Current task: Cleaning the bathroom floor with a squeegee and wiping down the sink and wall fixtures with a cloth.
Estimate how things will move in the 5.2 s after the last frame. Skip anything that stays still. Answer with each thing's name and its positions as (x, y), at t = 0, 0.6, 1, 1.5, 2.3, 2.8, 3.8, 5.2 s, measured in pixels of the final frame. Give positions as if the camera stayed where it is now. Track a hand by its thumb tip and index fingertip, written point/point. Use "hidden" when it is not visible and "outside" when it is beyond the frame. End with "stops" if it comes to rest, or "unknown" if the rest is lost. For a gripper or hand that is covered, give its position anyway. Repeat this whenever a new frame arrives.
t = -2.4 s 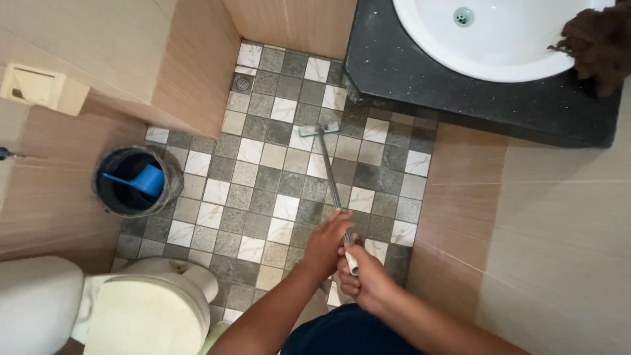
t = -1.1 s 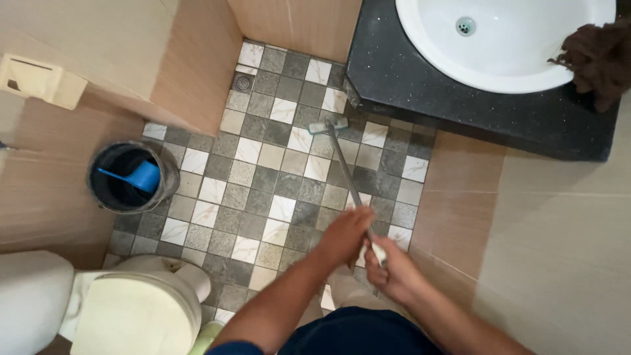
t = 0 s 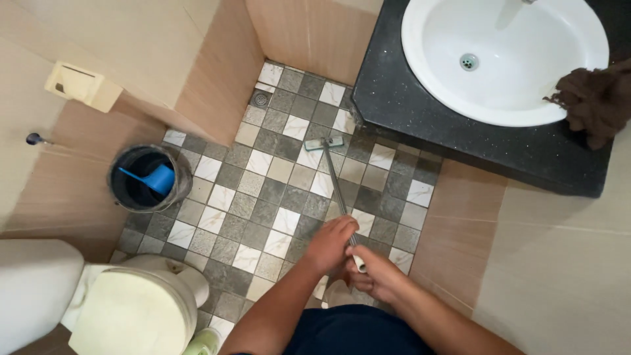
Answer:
long-handled floor squeegee: (336, 187) (252, 84) (232, 87) (215, 49) (213, 93) (178, 56) (135, 43) (188, 36)
left hand: (350, 248)/(355, 229) (292, 147)/(296, 129) (294, 170)/(296, 150) (267, 105)/(270, 102) (282, 166)/(283, 148) (221, 81)/(229, 80) (145, 57)/(144, 58) (137, 43)/(134, 55)
right hand: (352, 250)/(351, 259) (295, 140)/(294, 147) (299, 168)/(296, 175) (271, 103)/(269, 112) (285, 156)/(278, 168) (207, 57)/(193, 79) (197, 98)/(200, 71) (342, 220)/(343, 211)

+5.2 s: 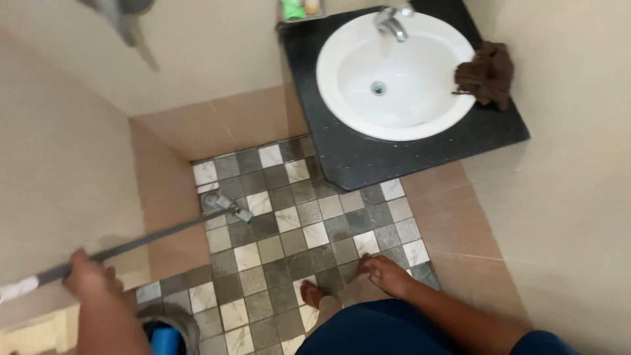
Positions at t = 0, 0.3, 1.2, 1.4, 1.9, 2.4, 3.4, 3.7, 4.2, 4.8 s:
long-handled floor squeegee: (146, 240) (142, 250) (145, 311) (158, 331) (224, 289) stops
brown cloth: (486, 76) (486, 76) (486, 76) (486, 76) (486, 76) (474, 70) (459, 122) (425, 158) (343, 172) (374, 179)
left hand: (80, 251)/(83, 261) (77, 274)/(73, 281) (71, 343)/(70, 343) (171, 295)/(173, 295) (312, 311)/(304, 306) (367, 138)/(358, 121) (409, 137)/(394, 114) (378, 158)/(366, 138) (302, 220)/(281, 210) (264, 350)/(242, 350)
right hand: (370, 277)/(365, 267) (379, 265)/(376, 254) (448, 175)/(441, 171) (440, 192)/(433, 191) (403, 232)/(397, 230) (472, 68)/(478, 56) (463, 126)/(463, 96) (427, 174)/(414, 149) (342, 184)/(325, 160) (320, 302)/(304, 299)

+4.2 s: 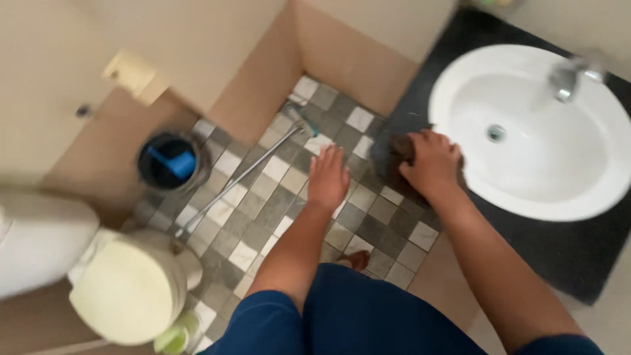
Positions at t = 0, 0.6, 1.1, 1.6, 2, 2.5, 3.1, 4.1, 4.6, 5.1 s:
long-handled floor squeegee: (240, 177) (240, 177) (240, 177) (245, 190) (241, 188) (230, 203) (222, 141) (249, 105) (257, 104) (257, 104)
brown cloth: (412, 163) (388, 182) stops
left hand: (346, 169)/(339, 148) (238, 227)/(227, 212) (233, 246)/(225, 239) (241, 212)/(232, 205) (235, 221)/(225, 216) (207, 213)/(202, 212) (221, 136)/(211, 132) (200, 268)/(200, 259) unknown
right hand: (402, 172)/(409, 141) (300, 238)/(292, 224) (259, 221)/(256, 214) (260, 191)/(253, 184) (252, 182)/(249, 180) (267, 189)/(266, 189) (232, 164)/(234, 157) (255, 119)/(260, 106) (271, 175)/(280, 162) (394, 205)/(397, 198)

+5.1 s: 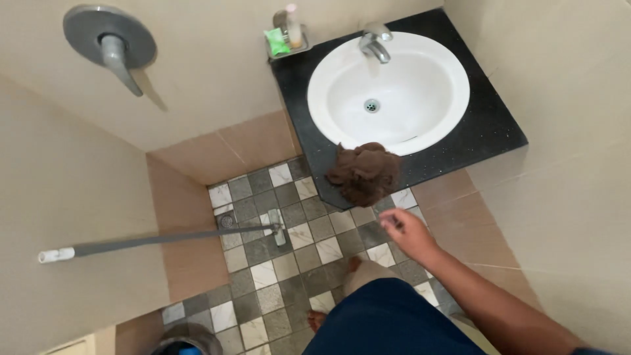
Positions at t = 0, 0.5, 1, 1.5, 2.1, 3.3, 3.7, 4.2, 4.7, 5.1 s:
brown cloth: (365, 174) (378, 200) (485, 173) (423, 196) (394, 200) (466, 170) (487, 152) (486, 178) (484, 163) (488, 140)
right hand: (382, 227)/(379, 218) (381, 219)/(372, 199) (494, 173)/(502, 150) (425, 204)/(428, 182) (401, 215)/(398, 190) (468, 183)/(466, 161) (497, 150)/(503, 132) (495, 185)/(499, 167) (495, 152)/(499, 138) (500, 125)/(507, 111)

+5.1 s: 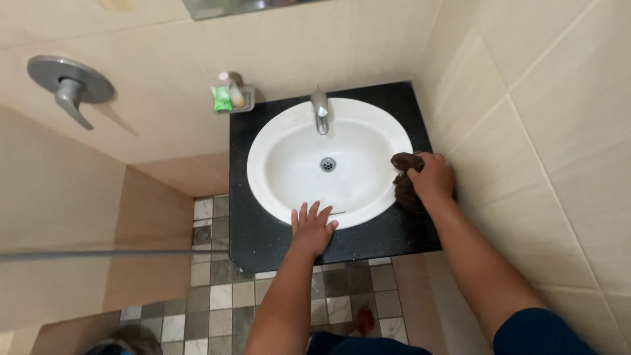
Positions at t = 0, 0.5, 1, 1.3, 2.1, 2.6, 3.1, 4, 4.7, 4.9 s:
brown cloth: (408, 181) (409, 198) (419, 218) (410, 183) (406, 155) (405, 179) (407, 151) (404, 156) (392, 101) (394, 104)
left hand: (335, 223)/(329, 208) (336, 214)/(329, 199) (334, 210)/(328, 193) (330, 205)/(324, 193) (326, 207)/(326, 194) (326, 201)/(327, 191) (326, 202)/(327, 192) (328, 204)/(330, 194) (327, 211)/(328, 200) (327, 213)/(328, 202)
right hand: (410, 172)/(418, 157) (410, 196)/(418, 177) (416, 218)/(420, 199) (410, 175)/(413, 160) (392, 119)/(397, 106) (400, 185)/(413, 154) (405, 181)/(418, 152) (390, 178)/(405, 155) (381, 101)/(393, 84) (381, 108)/(391, 91)

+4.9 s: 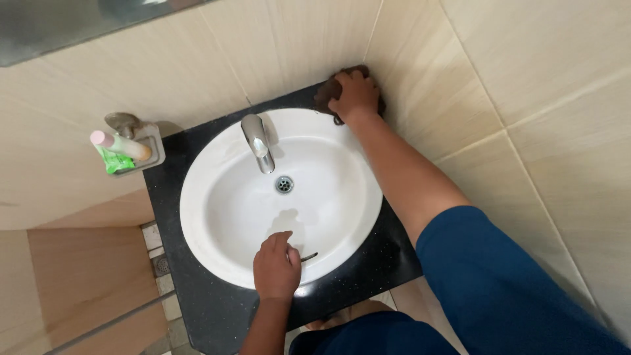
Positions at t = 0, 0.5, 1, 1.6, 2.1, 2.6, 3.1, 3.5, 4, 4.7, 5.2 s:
brown cloth: (345, 95) (364, 136) (380, 198) (368, 183) (344, 113) (308, 100) (344, 101) (353, 101) (372, 163) (363, 227) (363, 213)
left hand: (291, 249)/(289, 234) (291, 246)/(285, 224) (295, 240)/(285, 215) (301, 249)/(295, 227) (304, 250)/(300, 228) (304, 251)/(301, 228) (302, 250)/(300, 229) (302, 250)/(298, 228) (302, 247)/(298, 224) (299, 250)/(295, 228) (297, 248)/(289, 226)
right hand: (331, 103)/(338, 78) (358, 156)/(369, 130) (371, 224)/(382, 198) (363, 210)/(369, 185) (340, 123)/(349, 97) (292, 117)/(292, 92) (334, 114)/(331, 86) (351, 129)/(360, 104) (370, 202)/(381, 173) (355, 272)/(361, 245) (355, 246)/(360, 222)

